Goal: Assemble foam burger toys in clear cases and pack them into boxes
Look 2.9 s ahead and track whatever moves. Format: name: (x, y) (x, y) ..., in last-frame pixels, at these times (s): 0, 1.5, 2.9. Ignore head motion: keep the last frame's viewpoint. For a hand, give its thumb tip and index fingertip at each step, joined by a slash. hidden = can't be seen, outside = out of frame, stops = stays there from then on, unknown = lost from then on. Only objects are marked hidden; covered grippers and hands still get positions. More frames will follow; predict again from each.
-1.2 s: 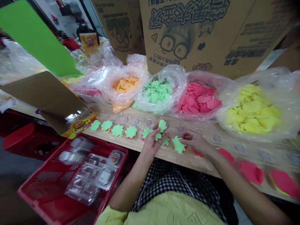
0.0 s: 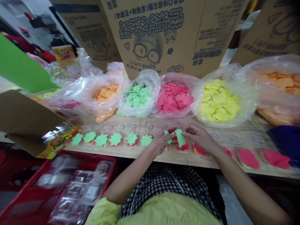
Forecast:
green foam lettuce leaf: hidden (186, 131) (201, 145)
left hand: (176, 134)/(177, 129) (191, 123)/(196, 128) (197, 144)/(202, 140)
right hand: (184, 133)/(183, 132) (202, 133)/(198, 130) (208, 146)/(206, 144)

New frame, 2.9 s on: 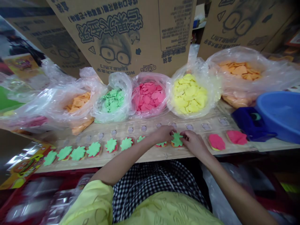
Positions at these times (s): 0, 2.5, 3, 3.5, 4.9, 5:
bunch of green foam lettuce: hidden (103, 90) (154, 96) (190, 123) (203, 134) (201, 133)
green foam lettuce leaf: hidden hidden hidden (207, 133) (197, 142) (197, 142)
green foam lettuce leaf: hidden hidden hidden hidden (220, 132) (225, 127)
left hand: (172, 139)/(177, 134) (100, 88)/(99, 89) (152, 94)/(153, 93) (194, 121)/(190, 121) (210, 132)/(208, 129) (208, 131)/(205, 127)

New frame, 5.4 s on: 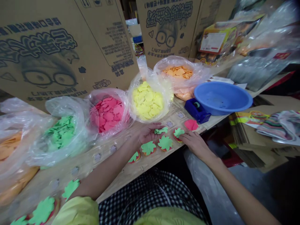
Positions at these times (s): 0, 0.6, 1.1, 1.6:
green foam lettuce leaf: hidden (176, 130) (186, 126) hidden
left hand: (161, 127)/(161, 124) (176, 126)/(177, 122) (188, 125)/(186, 122) unknown
right hand: (183, 142)/(177, 139) (182, 129)/(179, 128) (198, 120)/(194, 121) (200, 127)/(201, 126)

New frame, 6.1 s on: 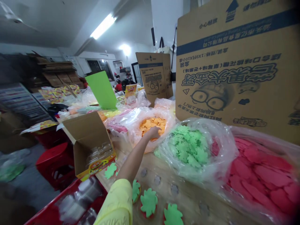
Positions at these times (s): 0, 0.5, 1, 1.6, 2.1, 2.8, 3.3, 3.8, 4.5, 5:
bunch of orange foam slices: hidden (148, 124) (145, 137) (129, 188) (106, 213) (103, 210) (113, 202) (110, 216) (117, 216) outside
orange foam slice: hidden hidden hidden hidden hidden hidden (116, 182) (119, 175) (121, 177) (121, 177)
orange foam slice: hidden hidden hidden hidden hidden hidden hidden hidden (120, 193) (130, 183)
left hand: (159, 135)/(161, 129) (154, 126)/(151, 122) (142, 130)/(147, 129) (119, 176)/(131, 173) (98, 200)/(111, 194) (96, 198)/(107, 193) (106, 191)/(116, 184) (105, 201)/(113, 197) (111, 199)/(120, 194) (105, 214)/(114, 209)

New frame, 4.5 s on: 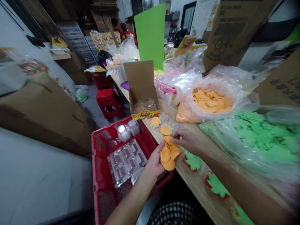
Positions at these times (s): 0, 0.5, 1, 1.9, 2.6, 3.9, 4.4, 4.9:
bunch of orange foam slices: (169, 154) (165, 164) (167, 160) (173, 166) (186, 168) (231, 189) (250, 205) (229, 186)
orange foam slice: (169, 141) (175, 138) (177, 143) stops
orange foam slice: hidden hidden hidden (194, 153) (194, 160) stops
left hand: (165, 142)/(172, 141) (160, 149)/(167, 149) (161, 146)/(167, 146) (167, 151)/(174, 152) (181, 152)/(189, 153) (222, 165)/(238, 171) (240, 178)/(259, 189) (219, 163)/(228, 166)
right hand: (171, 140)/(172, 140) (180, 142)/(180, 144) (184, 150)/(180, 147) (198, 152)/(197, 153) (204, 163)/(201, 161) (238, 186)/(240, 186) (264, 207)/(266, 205) (266, 223)/(264, 215)

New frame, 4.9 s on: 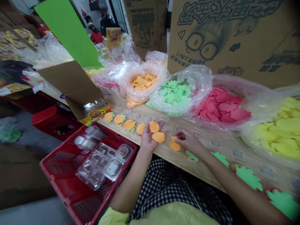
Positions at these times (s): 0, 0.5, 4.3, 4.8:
bunch of orange foam slices: (157, 133) (170, 128) hidden hidden
orange foam slice: hidden (173, 140) hidden (191, 150)
bunch of orange foam slices: hidden hidden (145, 76) (153, 72)
left hand: (148, 123)/(154, 122) (165, 124)/(170, 122) (146, 80)/(145, 78) unknown
right hand: (175, 140)/(176, 137) (178, 137)/(179, 142) unknown

